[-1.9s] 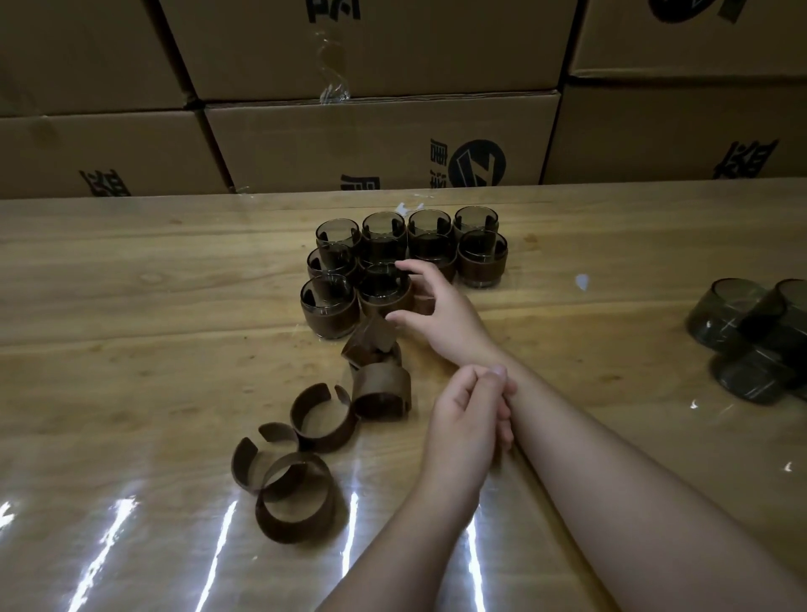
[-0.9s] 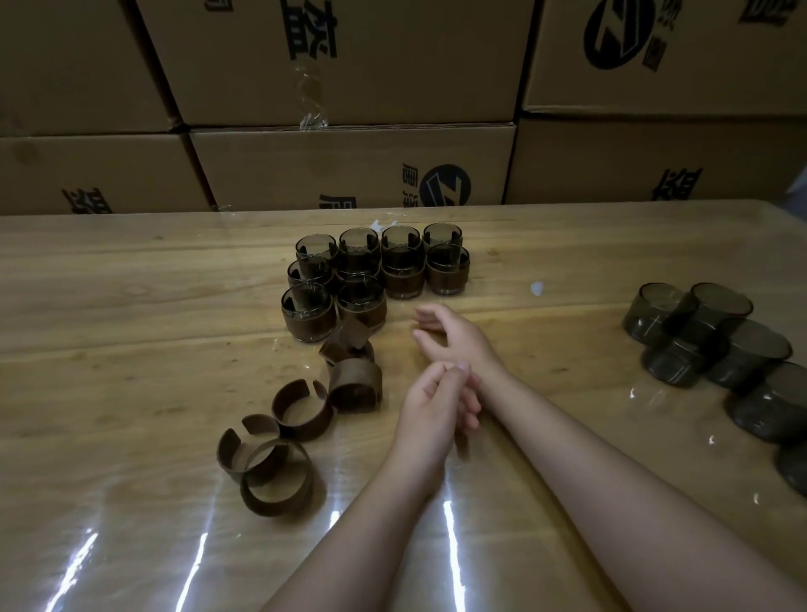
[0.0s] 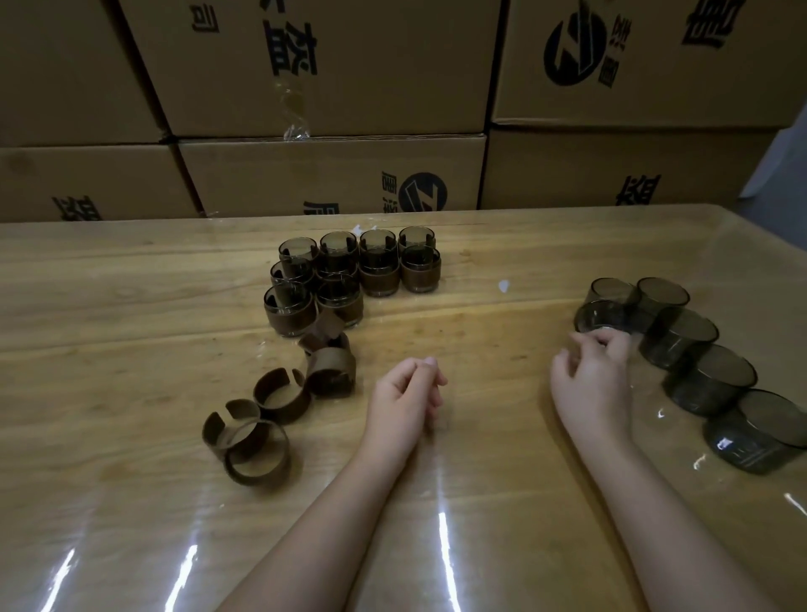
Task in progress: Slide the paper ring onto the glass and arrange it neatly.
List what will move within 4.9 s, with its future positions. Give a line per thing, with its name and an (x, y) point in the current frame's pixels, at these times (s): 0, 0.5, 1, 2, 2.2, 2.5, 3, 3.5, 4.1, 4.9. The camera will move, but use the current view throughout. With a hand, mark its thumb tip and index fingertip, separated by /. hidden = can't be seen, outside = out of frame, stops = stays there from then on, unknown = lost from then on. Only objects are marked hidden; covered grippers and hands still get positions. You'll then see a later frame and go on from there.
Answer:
smoked glass cup: (601, 324) (439, 350) (414, 333) (423, 335) (430, 343) (438, 347) (426, 338) (418, 336) (447, 354) (417, 334)
left hand: (429, 359)/(444, 385) (457, 372)/(427, 325) (383, 327)/(418, 328) (416, 341)/(400, 330) (425, 352)/(404, 327) (432, 356)/(416, 326) (408, 339)/(412, 332) (408, 340)/(393, 327) (448, 360)/(427, 324) (404, 337)/(394, 336)
right hand: (565, 348)/(577, 332) (499, 344)/(467, 351) (448, 363)/(467, 315) (456, 360)/(450, 326) (456, 361)/(449, 324) (453, 360)/(451, 317) (461, 353)/(447, 319) (456, 358)/(442, 327) (462, 352)/(457, 315) (458, 355)/(446, 326)

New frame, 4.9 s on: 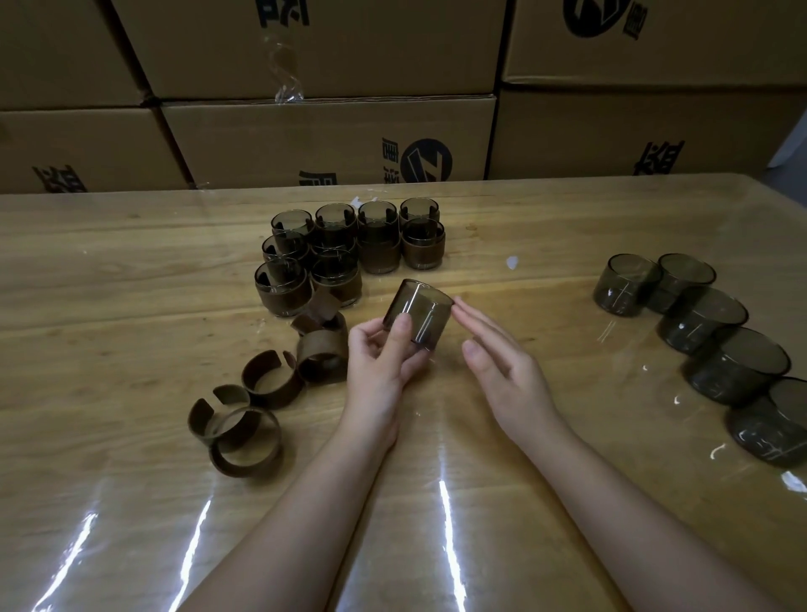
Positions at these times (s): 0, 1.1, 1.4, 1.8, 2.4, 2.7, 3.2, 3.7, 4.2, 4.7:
smoked glass cup: (417, 315) (472, 322) (462, 324) (455, 334) (467, 318) (438, 347) (452, 362) (444, 357) (464, 359) (462, 342)
left hand: (404, 318)/(393, 316) (462, 354)/(445, 303) (461, 348)/(436, 302) (460, 351)/(438, 303) (461, 350)/(445, 300) (436, 337)/(432, 300) (458, 348)/(457, 328) (410, 321)/(450, 324) (458, 344)/(459, 333) (453, 338)/(438, 298)
right hand: (462, 339)/(449, 306) (469, 332)/(496, 302) (465, 344)/(479, 307) (444, 354)/(473, 312) (464, 343)/(489, 303) (438, 372)/(453, 320) (468, 350)/(455, 340) (426, 383)/(431, 327) (466, 352)/(462, 320) (464, 340)/(460, 322)

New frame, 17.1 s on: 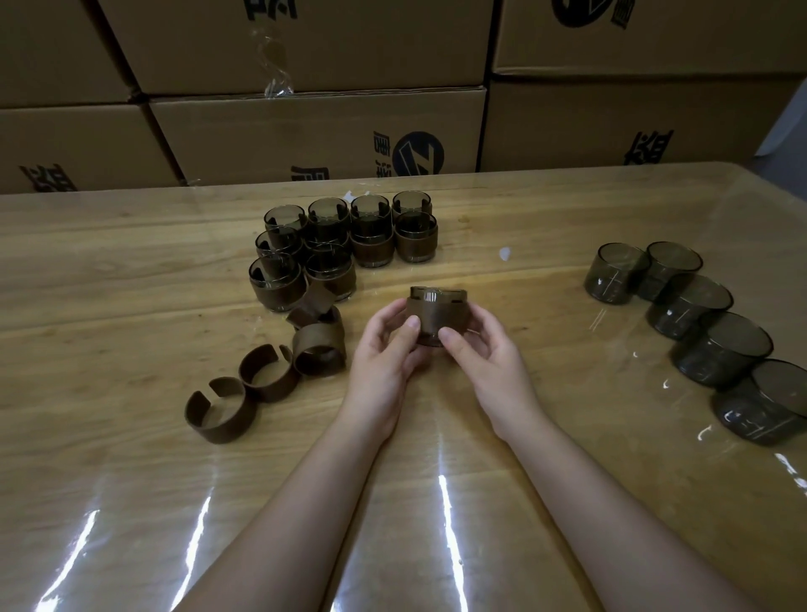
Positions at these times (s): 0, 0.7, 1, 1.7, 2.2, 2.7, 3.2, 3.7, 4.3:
smoked glass cup: (438, 315) (443, 306) (422, 298) (372, 262) stops
brown paper ring: (438, 318) (441, 309) (419, 302) (374, 272) stops
smoked glass cup: (614, 273) (614, 273) (614, 273) (614, 273) (614, 273) (614, 273) (621, 266) (529, 285) (423, 313)
right hand: (438, 335)/(454, 300) (441, 334)/(455, 302) (418, 321)/(434, 289) (371, 285)/(398, 239) (369, 288)/(402, 243) (407, 322)/(416, 283) (573, 279)/(574, 269) (525, 293)/(511, 296) (489, 310)/(470, 303)

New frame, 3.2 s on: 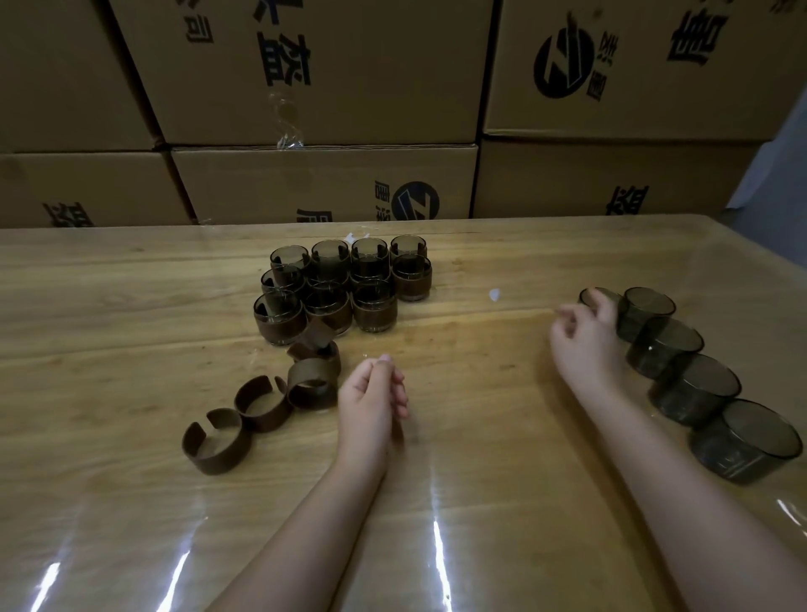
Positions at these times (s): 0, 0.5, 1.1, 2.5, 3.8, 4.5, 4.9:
smoked glass cup: (600, 309) (515, 325) (416, 349) (407, 341) (418, 359) (413, 366) (415, 366)
left hand: (384, 355)/(407, 380) (394, 356)/(410, 360) (426, 365)/(408, 339) (425, 369)/(384, 324) (423, 408)/(412, 334) (405, 406)/(410, 341) (401, 411)/(407, 340)
right hand: (556, 320)/(558, 311) (512, 332)/(499, 335) (477, 348)/(460, 341) (440, 368)/(436, 332) (449, 356)/(426, 348) (444, 361)/(423, 374) (446, 357)/(424, 354)

